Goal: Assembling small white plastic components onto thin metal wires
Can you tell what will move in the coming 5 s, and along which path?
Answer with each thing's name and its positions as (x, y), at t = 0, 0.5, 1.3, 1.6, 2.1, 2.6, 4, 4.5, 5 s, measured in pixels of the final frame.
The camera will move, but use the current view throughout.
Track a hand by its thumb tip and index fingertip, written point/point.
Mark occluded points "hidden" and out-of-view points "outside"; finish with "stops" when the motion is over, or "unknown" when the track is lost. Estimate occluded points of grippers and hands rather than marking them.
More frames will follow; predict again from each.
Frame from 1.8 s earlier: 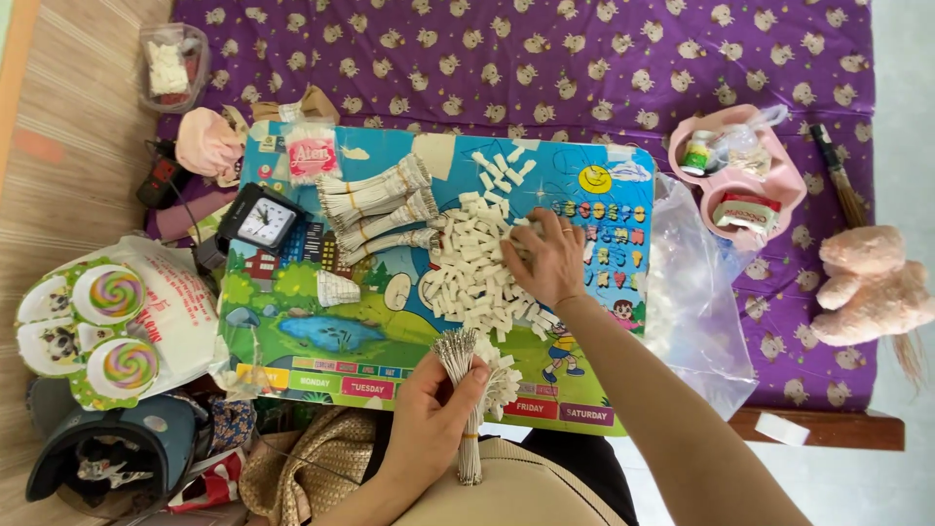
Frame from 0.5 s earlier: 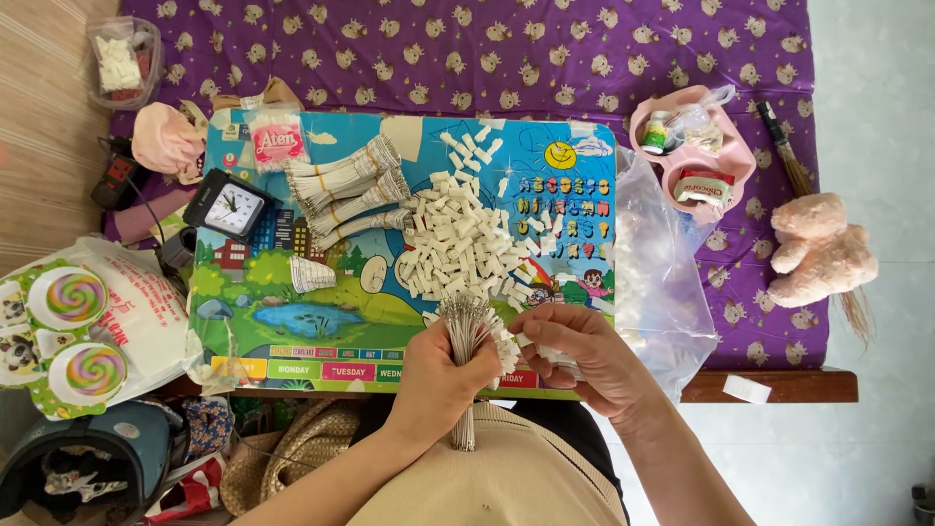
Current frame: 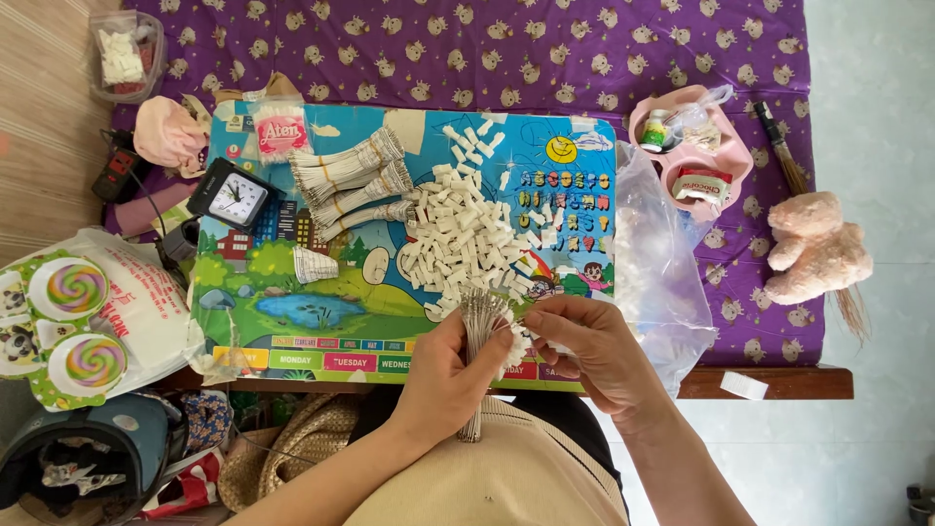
handful of small white plastic connectors: (552, 346) (564, 354) (569, 336) (562, 341) (562, 349) (571, 357) (547, 355) (565, 348) (560, 355)
left hand: (509, 335)/(503, 346) (506, 345)/(501, 353) (507, 347)/(500, 354) (507, 347)/(504, 352) (513, 318)/(517, 332) (505, 349)/(498, 349) (504, 341)/(501, 346) (502, 344)/(495, 372) (502, 347)/(494, 371)
right hand: (527, 319)/(522, 319) (546, 338)/(531, 319) (543, 344)/(536, 321) (539, 348)/(529, 327) (546, 330)/(529, 315) (555, 335)/(540, 321) (517, 339)/(502, 312) (552, 335)/(527, 312) (544, 346)/(522, 330)

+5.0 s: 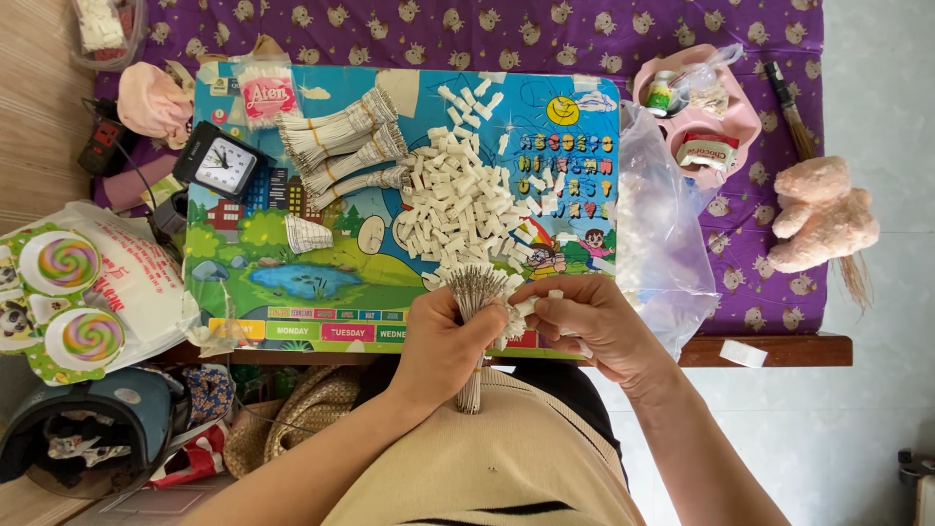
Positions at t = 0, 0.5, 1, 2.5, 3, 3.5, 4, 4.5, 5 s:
handful of small white plastic connectors: (558, 321) (556, 331) (606, 310) (586, 314) (580, 321) (581, 326) (586, 332) (588, 351) (578, 356)
left hand: (499, 314)/(491, 338) (496, 316)/(500, 327) (508, 308)/(504, 308) (512, 327)/(508, 323) (509, 325)/(503, 322) (514, 308)/(521, 303) (508, 337)/(502, 327) stops
right hand: (543, 312)/(520, 298) (534, 313)/(511, 298) (597, 268)/(554, 259) (557, 322)/(545, 298) (541, 320)/(528, 302) (566, 294)/(542, 277) (572, 296)/(543, 290) (551, 310)/(545, 297) (540, 317)/(529, 310)

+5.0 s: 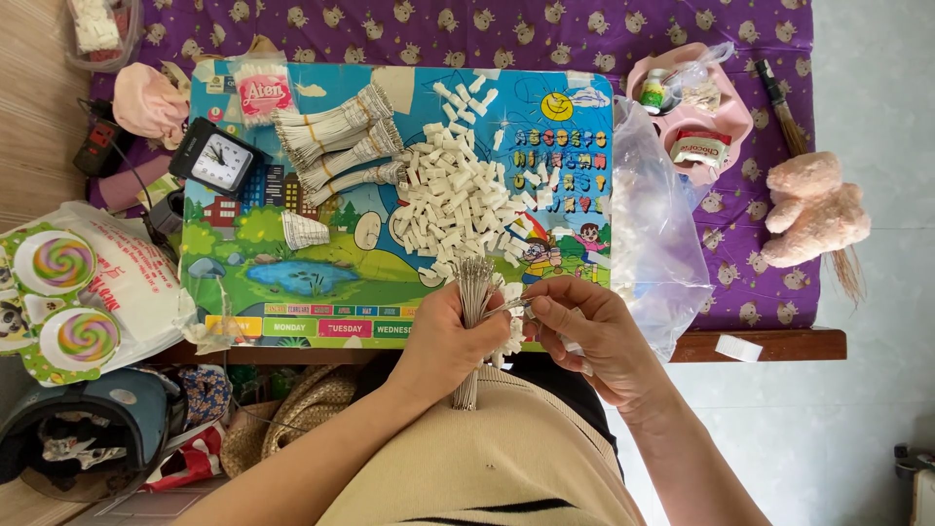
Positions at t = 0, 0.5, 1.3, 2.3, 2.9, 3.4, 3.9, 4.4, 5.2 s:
bundle of thin metal wires with white connectors: (472, 329) (470, 327) (468, 328) (477, 328) (466, 323) (470, 316) stops
handful of small white plastic connectors: (574, 342) (564, 337) (561, 331) (584, 306) (559, 299) (572, 310) (569, 307) (557, 313) (559, 322)
left hand: (506, 320)/(498, 315) (504, 315)/(501, 311) (502, 314)/(491, 324) (507, 302)/(506, 314) (495, 307)/(491, 301) (506, 302)/(502, 300) stops
right hand: (537, 303)/(525, 298) (536, 303)/(522, 301) (527, 300)/(517, 297) (594, 275)/(564, 256) (558, 274)/(540, 262) (559, 285)/(554, 283) (549, 275)/(544, 271) (527, 273)/(523, 285) (529, 279)/(523, 291)

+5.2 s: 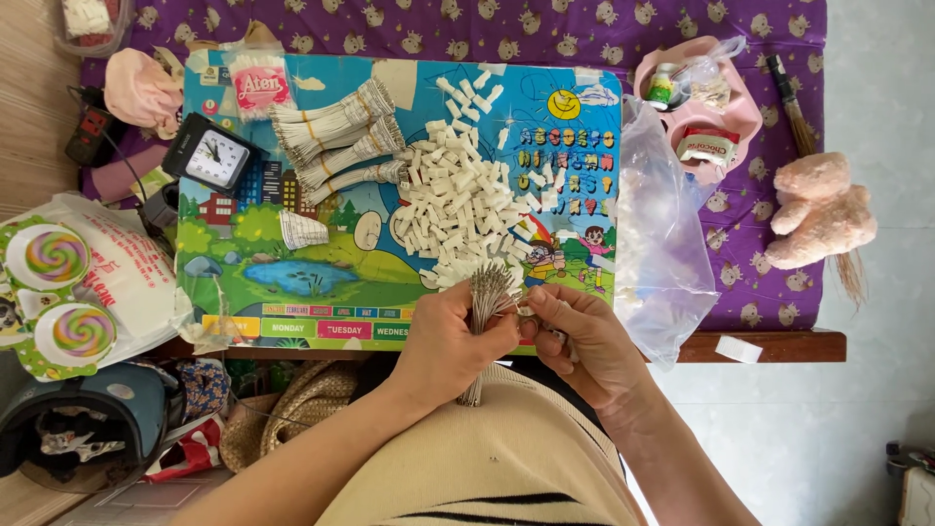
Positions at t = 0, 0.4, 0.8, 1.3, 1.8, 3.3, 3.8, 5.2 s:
handful of small white plastic connectors: (562, 336) (556, 326) (559, 341) (555, 324) (560, 341) (572, 323) (577, 317) (564, 315)
left hand: (508, 319)/(505, 324) (510, 319)/(499, 332) (509, 317)/(497, 332) (510, 313)/(497, 332) (507, 307)/(489, 330) (516, 314)/(520, 335) (505, 319)/(495, 317) (519, 320)/(504, 337)
right hand: (533, 291)/(527, 302) (526, 292)/(522, 305) (532, 291)/(521, 303) (525, 290)/(518, 302) (530, 288)/(522, 301) (571, 277)/(551, 274) (564, 310)/(546, 279) (575, 266)/(555, 272)

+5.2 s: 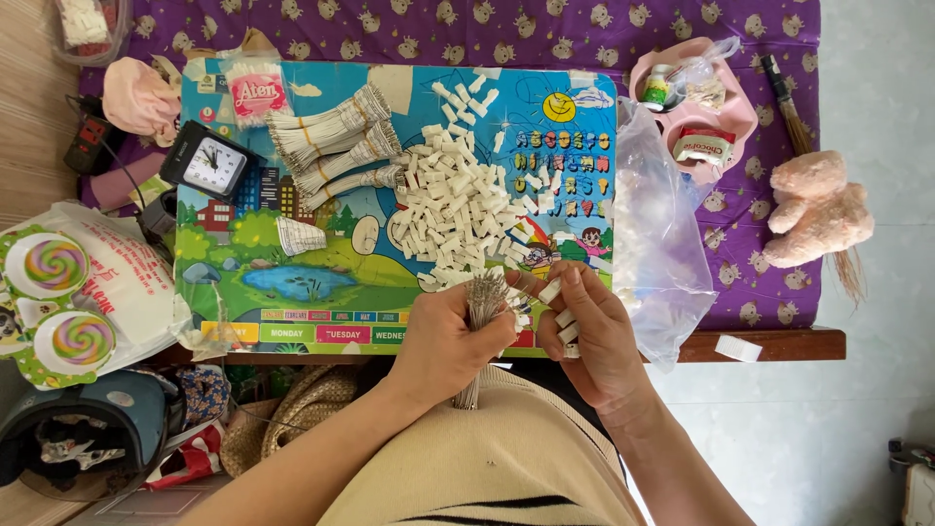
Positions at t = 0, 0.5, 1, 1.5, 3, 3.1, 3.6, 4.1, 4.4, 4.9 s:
handful of small white plastic connectors: (562, 317) (544, 333) (575, 330) (565, 306) (561, 308) (583, 303) (560, 308) (567, 324) (557, 325) hidden
left hand: (517, 323)/(502, 340) (507, 320)/(495, 342) (511, 305)/(512, 304) (517, 324)/(509, 323) (520, 309)/(522, 310) (528, 313)/(530, 329) (512, 328)/(505, 324) (515, 326)/(508, 328) stops
right hand: (573, 268)/(553, 274) (557, 279)/(537, 284) (591, 278)/(575, 282) (570, 301)/(547, 282) (560, 291)/(549, 266) (578, 300)/(565, 265) (564, 312)/(548, 289) (563, 305)/(539, 308) (551, 310)/(536, 316) (533, 315)/(524, 324)

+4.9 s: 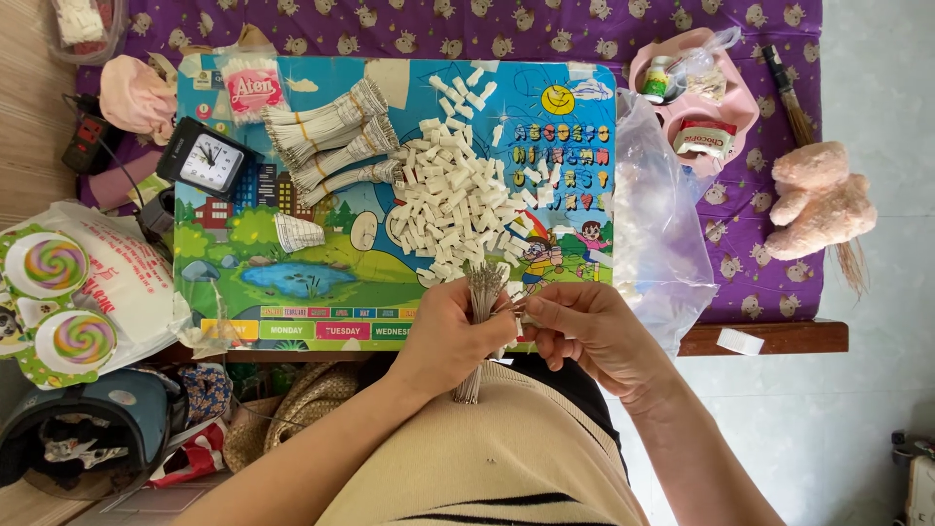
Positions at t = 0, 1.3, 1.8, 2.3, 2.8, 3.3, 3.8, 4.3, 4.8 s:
bundle of thin metal wires with white connectors: (476, 329) (481, 334) (476, 324) (483, 327) (482, 322) (481, 322) (478, 323) (475, 318) (450, 320)
handful of small white plastic connectors: hidden (570, 294) (553, 309) hidden hidden hidden hidden hidden hidden
left hand: (512, 317)/(504, 327) (505, 335)/(505, 325) (505, 323)/(503, 314) (511, 322)/(505, 320) (508, 314)/(506, 321) (503, 313)/(503, 319) (497, 312)/(496, 321) (495, 297)/(498, 313) (463, 304)/(469, 300)
right hand: (531, 308)/(522, 317) (554, 287)/(542, 299) (529, 314)/(520, 307) (548, 279)/(531, 295) (534, 286)/(520, 299) (515, 286)/(506, 298) (519, 278)/(506, 292) (530, 268)/(508, 286) (493, 244)/(509, 161)

